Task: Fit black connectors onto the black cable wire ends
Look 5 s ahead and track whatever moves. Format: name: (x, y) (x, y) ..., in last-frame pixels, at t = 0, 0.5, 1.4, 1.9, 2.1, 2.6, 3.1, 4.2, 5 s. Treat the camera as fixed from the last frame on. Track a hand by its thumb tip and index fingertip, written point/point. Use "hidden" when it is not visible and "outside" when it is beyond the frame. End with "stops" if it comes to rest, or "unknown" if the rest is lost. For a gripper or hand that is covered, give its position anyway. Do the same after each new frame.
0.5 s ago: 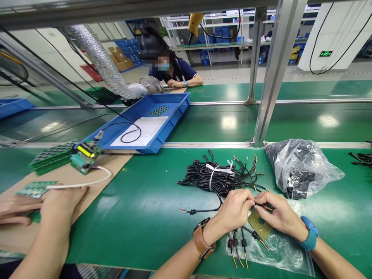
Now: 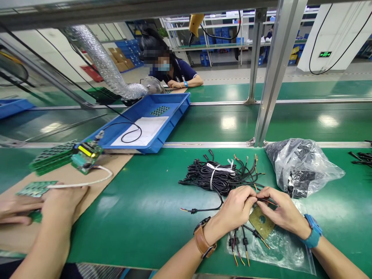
black cable with stripped wire ends: hidden hidden (260, 195) (260, 202) (260, 203) (260, 210) (260, 208) (259, 207) (268, 215)
left hand: (254, 198)/(254, 203) (253, 200)/(253, 205) (251, 191)/(256, 190) (256, 212)/(256, 211) (255, 212)/(250, 217) (247, 210)/(249, 215) (252, 207)/(249, 211) (252, 208)/(251, 212) (276, 221)/(274, 217)
right hand: (260, 202)/(257, 201) (291, 177)/(290, 185) (288, 179)/(286, 179) (288, 179)/(285, 178) (291, 175)/(287, 175) (271, 196)/(270, 203) (265, 204)/(269, 212) (263, 204)/(269, 211) (276, 184)/(272, 182)

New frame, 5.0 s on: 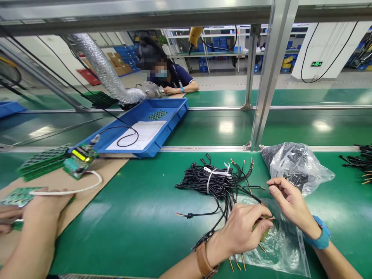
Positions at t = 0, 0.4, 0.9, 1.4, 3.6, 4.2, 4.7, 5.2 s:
black cable with stripped wire ends: (263, 218) (258, 204) (257, 203) (257, 202) hidden (258, 205) stops
small black connector: hidden (263, 202) (260, 202) (260, 199) hidden (252, 203) stops
left hand: (270, 224)/(269, 220) (257, 206)/(258, 211) (256, 207)/(257, 211) (252, 209)/(252, 206) (247, 190)/(247, 190) (248, 204)/(249, 210) (249, 202)/(251, 206) (248, 203)/(248, 210)
right hand: (270, 187)/(267, 185) (264, 202)/(261, 201) (262, 204)/(258, 206) (263, 202)/(260, 199) unknown

